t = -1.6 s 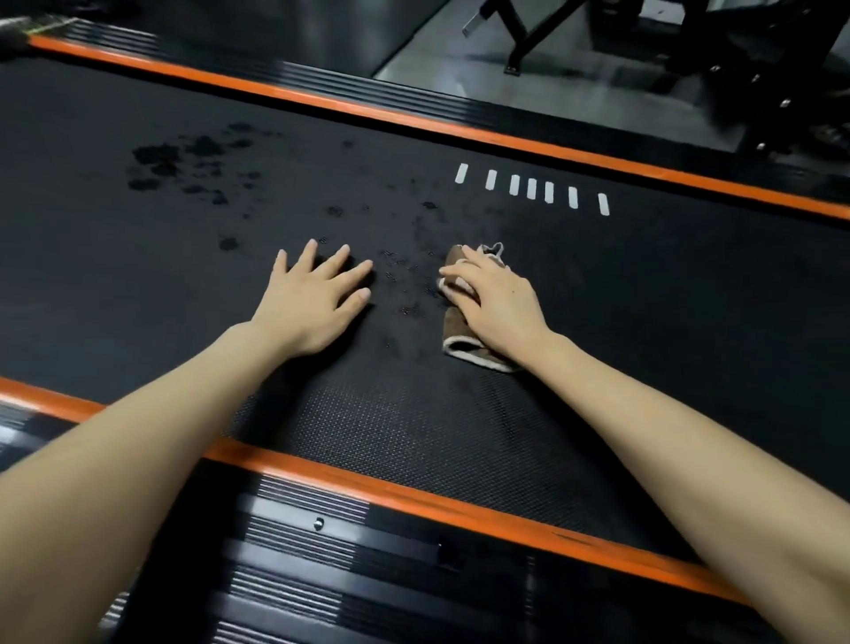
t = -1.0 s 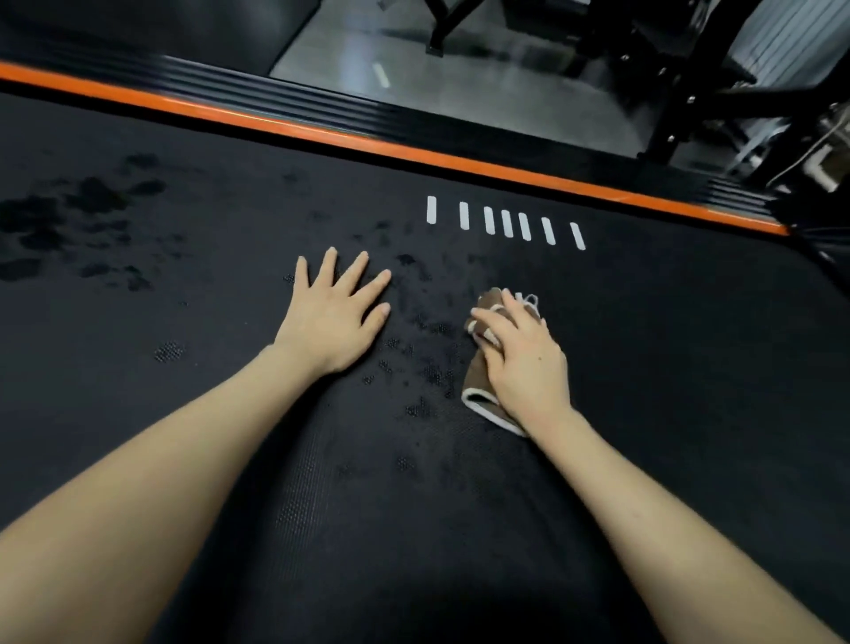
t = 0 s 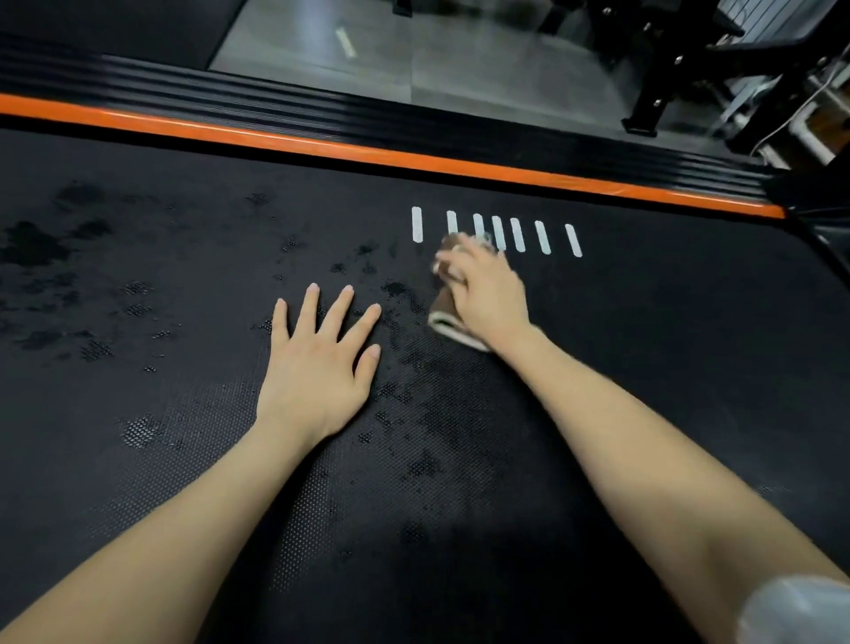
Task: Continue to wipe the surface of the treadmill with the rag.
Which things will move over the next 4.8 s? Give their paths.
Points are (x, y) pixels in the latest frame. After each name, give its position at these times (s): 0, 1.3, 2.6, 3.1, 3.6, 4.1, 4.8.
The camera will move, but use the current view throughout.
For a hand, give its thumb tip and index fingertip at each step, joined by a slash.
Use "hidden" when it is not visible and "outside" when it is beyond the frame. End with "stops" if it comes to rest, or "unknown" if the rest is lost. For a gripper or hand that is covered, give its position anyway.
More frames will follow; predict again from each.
brown rag with white trim: (456, 295) (471, 228) (432, 340) (487, 409) (481, 518) (426, 445) (412, 582)
left hand: (376, 343)/(371, 307) (376, 346)/(369, 309) (375, 341)/(370, 297) (373, 343)/(369, 298) (372, 346)/(368, 306) (311, 489)/(307, 425) (303, 491)/(305, 424)
right hand: (453, 269)/(438, 258) (480, 202)/(484, 196) (417, 336)/(414, 318) (497, 431)/(473, 399) (483, 575)/(451, 530) (420, 442)/(408, 402) (423, 615)/(390, 560)

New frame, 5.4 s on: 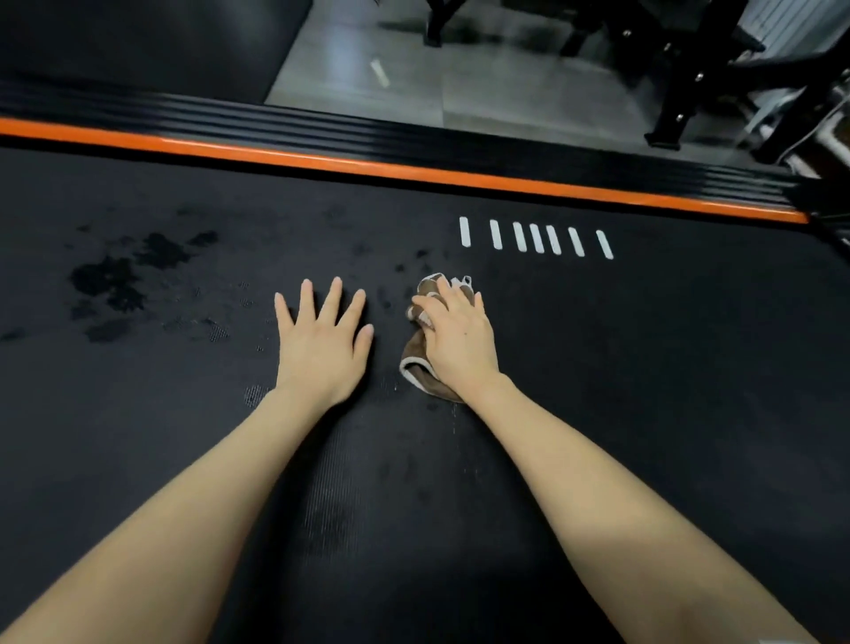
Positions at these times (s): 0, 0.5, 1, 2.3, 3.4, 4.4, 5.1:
brown rag with white trim: (428, 340) (423, 300) (417, 264) (420, 222) (406, 281) (570, 539) (467, 501)
left hand: (366, 322)/(356, 285) (369, 306)/(359, 273) (370, 309)/(361, 274) (366, 309)/(358, 277) (361, 306)/(356, 272) (341, 452)/(331, 403) (345, 454)/(332, 400)
right hand: (430, 320)/(418, 300) (423, 310)/(415, 294) (416, 251)/(408, 237) (410, 216)/(412, 208) (381, 298)/(390, 267) (570, 587)/(544, 542) (451, 531)/(444, 500)

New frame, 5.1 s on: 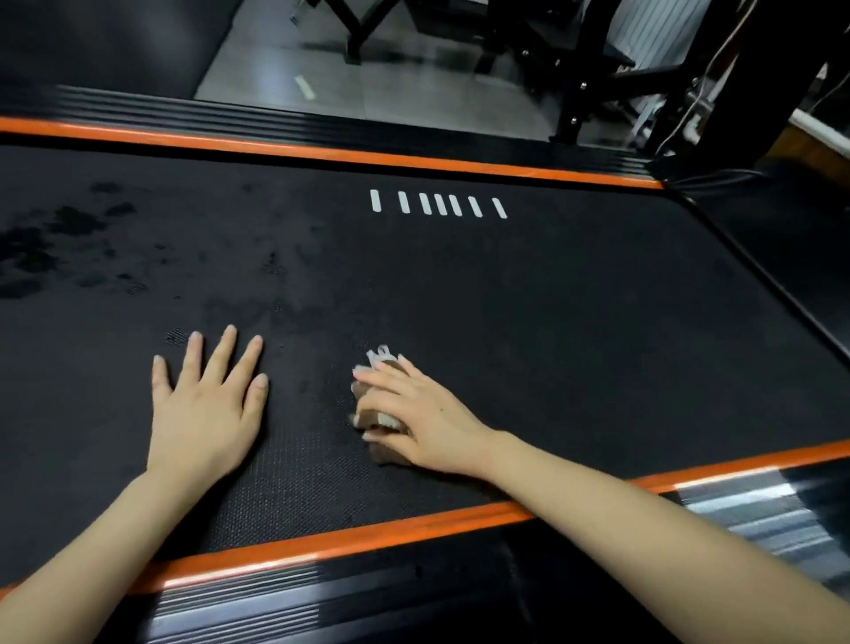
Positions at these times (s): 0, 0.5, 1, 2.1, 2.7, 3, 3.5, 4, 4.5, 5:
brown rag with white trim: (381, 409) (315, 302) (296, 375) (270, 289) (319, 223) (278, 203) (283, 198) (258, 361) (224, 403) (133, 446)
left hand: (264, 375)/(254, 341) (245, 356)/(236, 314) (211, 277)/(207, 244) (212, 257)/(220, 238) (211, 260)/(222, 247) (214, 259)/(225, 246) (212, 258)/(224, 244) (202, 267)/(209, 241) (77, 388)/(89, 350) (71, 391)/(86, 348)
right hand: (368, 434)/(361, 412) (283, 280)/(286, 260) (281, 374)/(261, 356) (264, 289)/(251, 269) (310, 202)/(312, 194) (267, 184)/(275, 177) (276, 186)/(278, 178) (261, 385)/(245, 357) (216, 427)/(208, 392) (101, 464)/(108, 423)

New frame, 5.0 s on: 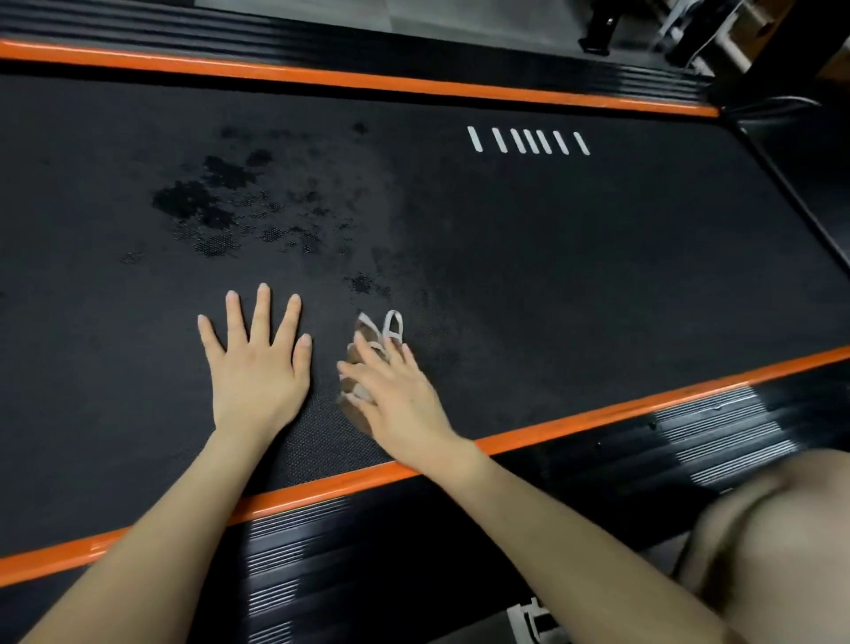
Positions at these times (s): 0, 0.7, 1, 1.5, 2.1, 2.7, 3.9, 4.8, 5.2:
brown rag with white trim: (368, 376) (381, 385) (391, 379) (369, 247) (339, 260) (363, 193) (347, 124) (318, 93) (320, 121)
left hand: (306, 335)/(290, 298) (301, 339)/(290, 304) (304, 299)/(291, 270) (287, 255)/(276, 225) (287, 257)/(277, 230) (287, 230)/(277, 203) (270, 221)/(258, 195) stops
right hand: (353, 390)/(341, 360) (383, 397)/(363, 367) (358, 392)/(364, 350) (359, 235)/(358, 217) (313, 287)/(328, 251) (347, 201)/(351, 181) (329, 140)/(331, 110) (304, 93)/(304, 80) (305, 127)/(310, 123)

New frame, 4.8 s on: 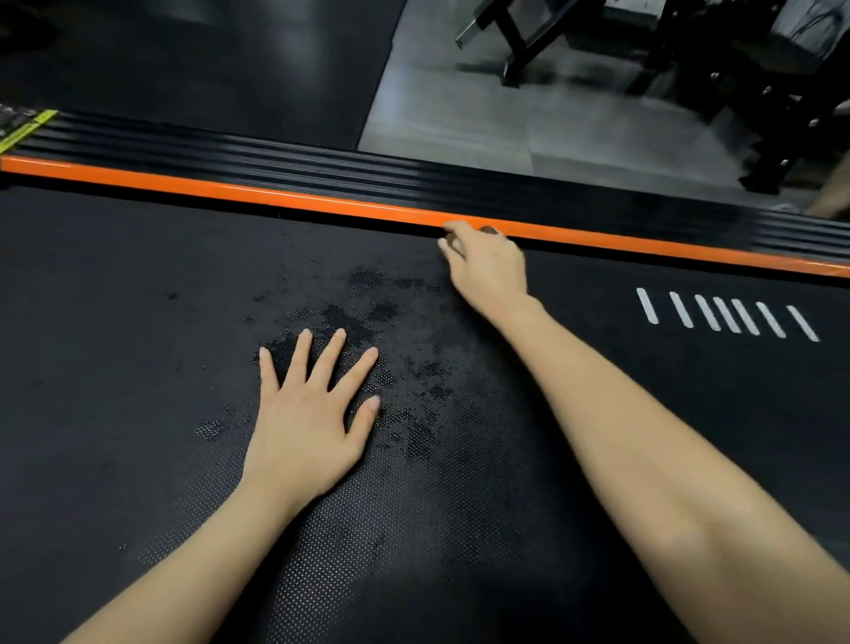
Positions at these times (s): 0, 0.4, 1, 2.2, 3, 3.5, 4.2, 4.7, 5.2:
brown rag with white trim: (462, 243) (458, 271) (442, 363) outside (419, 630) (369, 642) outside outside outside
left hand: (376, 395)/(372, 352) (377, 394)/(371, 349) (375, 395)/(368, 347) (385, 571)/(380, 488) (304, 511)/(308, 445) (301, 507)/(307, 444) (300, 500)/(307, 438) (302, 499)/(309, 435) (291, 509)/(296, 447)
right hand: (447, 243)/(449, 228) (440, 277)/(445, 270) (423, 385)/(424, 367) outside outside/(379, 611) outside/(336, 624) outside outside outside

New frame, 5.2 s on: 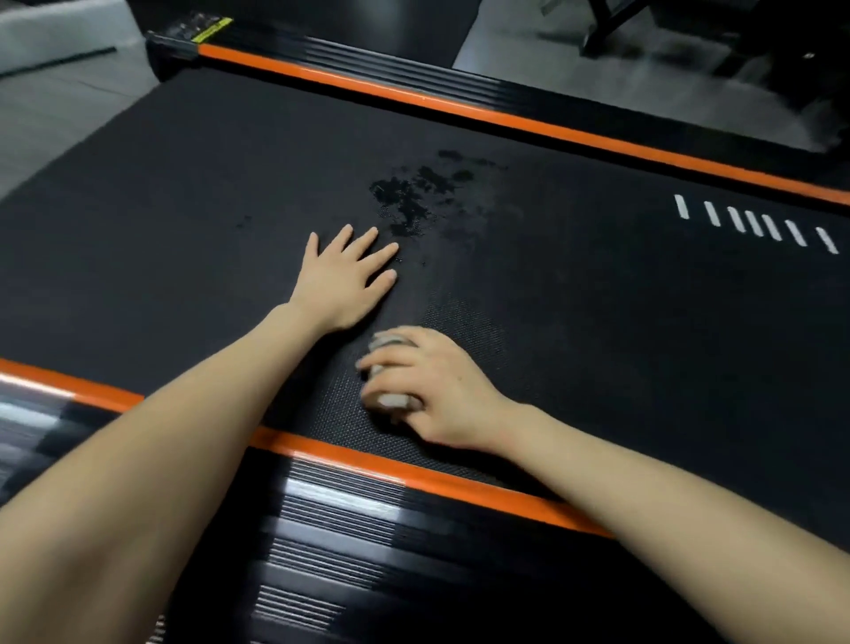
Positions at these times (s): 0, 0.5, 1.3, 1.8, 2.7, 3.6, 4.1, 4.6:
brown rag with white trim: (390, 377) (425, 304) (423, 368) (407, 318) (447, 182) (502, 153) (468, 138) (531, 143)
left hand: (392, 269)/(395, 241) (280, 258)/(275, 230) (362, 221)/(368, 198) (368, 218)/(370, 190) (368, 218)/(371, 197) stops
right hand: (391, 391)/(367, 399) (393, 316)/(386, 282) (408, 402)/(391, 335) (389, 325)/(382, 296) (432, 197)/(428, 181) (496, 162)/(493, 153) (470, 149)/(465, 139) (530, 132)/(537, 144)

